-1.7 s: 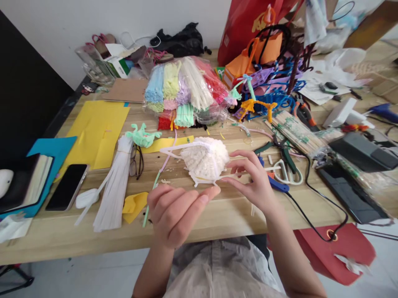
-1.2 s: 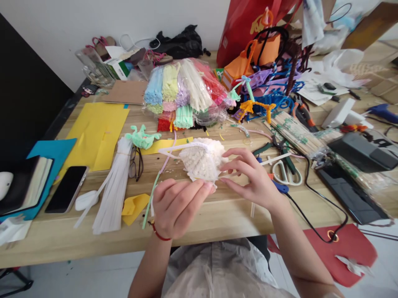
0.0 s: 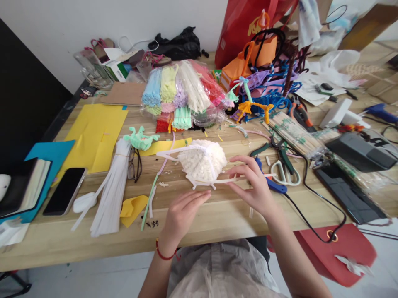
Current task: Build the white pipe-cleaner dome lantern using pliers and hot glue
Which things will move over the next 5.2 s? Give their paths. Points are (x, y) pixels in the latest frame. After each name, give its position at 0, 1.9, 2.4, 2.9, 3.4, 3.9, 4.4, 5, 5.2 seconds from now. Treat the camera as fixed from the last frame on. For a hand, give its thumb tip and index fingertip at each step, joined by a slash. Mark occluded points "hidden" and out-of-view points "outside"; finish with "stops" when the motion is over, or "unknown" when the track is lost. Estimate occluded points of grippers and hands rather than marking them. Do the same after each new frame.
right hand: (228, 182)/(228, 176) (227, 186)/(227, 183) (226, 191)/(223, 185) (226, 187)/(254, 188) (221, 172)/(247, 181) (225, 202)/(256, 161) (222, 196)/(253, 158) (219, 191)/(272, 182) (225, 205)/(267, 169)

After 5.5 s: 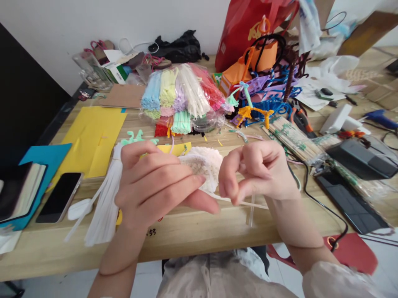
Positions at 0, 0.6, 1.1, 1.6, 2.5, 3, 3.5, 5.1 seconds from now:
right hand: (226, 203)/(272, 183) (233, 175)/(268, 182) (236, 166)/(257, 189) (249, 139)/(249, 134) (245, 169)/(247, 170) (227, 170)/(236, 163) (243, 173)/(249, 168) (240, 166)/(235, 157)

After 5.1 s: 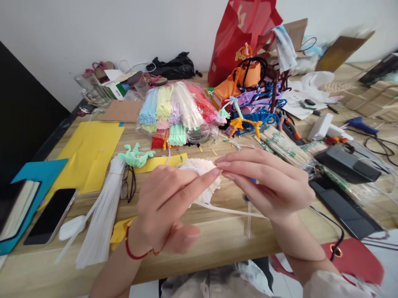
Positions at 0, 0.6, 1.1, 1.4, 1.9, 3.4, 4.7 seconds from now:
left hand: (200, 236)/(217, 173) (215, 225)/(217, 172) (214, 228)/(221, 173) (213, 232)/(222, 175) (207, 229)/(220, 176) (220, 217)/(213, 184) (210, 183)/(203, 190)
right hand: (227, 178)/(220, 172) (223, 173)/(220, 171) (226, 171)/(226, 171) (231, 168)/(230, 169) (239, 162)/(224, 160) (220, 186)/(212, 181) (210, 194)/(214, 192)

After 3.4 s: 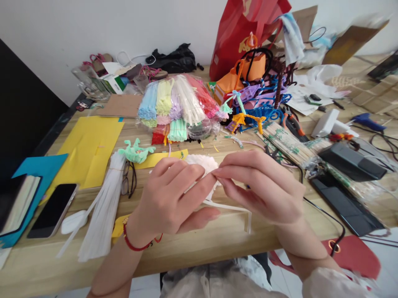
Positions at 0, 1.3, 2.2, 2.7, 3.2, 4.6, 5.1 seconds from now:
white pipe-cleaner dome lantern: (199, 173) (199, 173) (199, 180) stops
left hand: (222, 215)/(215, 181) (212, 180)/(204, 187) (198, 203)/(206, 178) (193, 202)/(198, 159) (193, 203)/(199, 161) (212, 205)/(219, 191) (210, 199)/(213, 187)
right hand: (222, 183)/(214, 178) (213, 191)/(216, 189) (216, 211)/(213, 207) (219, 205)/(215, 204) (220, 200)/(221, 194) (220, 200)/(221, 199) (222, 196)/(221, 196)

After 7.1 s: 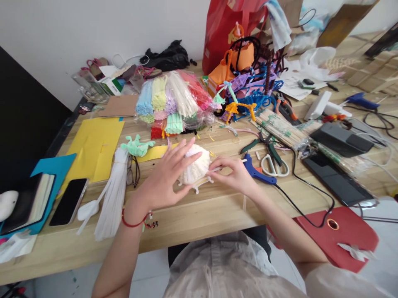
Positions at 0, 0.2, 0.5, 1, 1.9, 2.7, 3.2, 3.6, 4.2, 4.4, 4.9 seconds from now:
left hand: (194, 182)/(203, 155) (193, 178)/(204, 155) (189, 177)/(201, 158) (188, 178)/(200, 160) (189, 178)/(201, 161) (184, 195)/(200, 164) (191, 187)/(199, 166) (192, 187)/(200, 167) (191, 188)/(201, 168) (192, 188)/(202, 169) (190, 190)/(202, 172)
right hand: (207, 174)/(209, 173) (204, 176)/(207, 176) (207, 175)/(206, 175) (207, 170)/(209, 169) (213, 158)/(213, 158) (205, 182)/(206, 179) (206, 184)/(206, 182) (207, 177)/(209, 176) (210, 172)/(210, 172) (208, 172)/(211, 169) (211, 169)/(212, 167)

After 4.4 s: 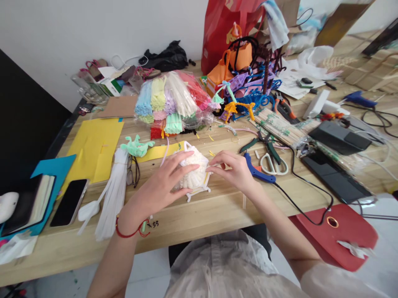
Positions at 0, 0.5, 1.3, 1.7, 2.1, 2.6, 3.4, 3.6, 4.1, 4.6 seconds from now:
left hand: (191, 188)/(201, 168) (189, 189)/(201, 171) (199, 195)/(199, 180) (190, 196)/(200, 159) (196, 187)/(195, 161) (198, 189)/(195, 160) (196, 188)/(196, 161) (196, 189)/(196, 162) (193, 191)/(198, 163) (171, 186)/(193, 160)
right hand: (207, 171)/(210, 168) (210, 168)/(212, 167) (212, 173)/(214, 169) (214, 181)/(215, 179) (210, 179)/(211, 176) (216, 177)/(214, 178) (209, 170)/(211, 170) (208, 168)/(209, 169) (209, 169)/(212, 163) (208, 182)/(209, 176)

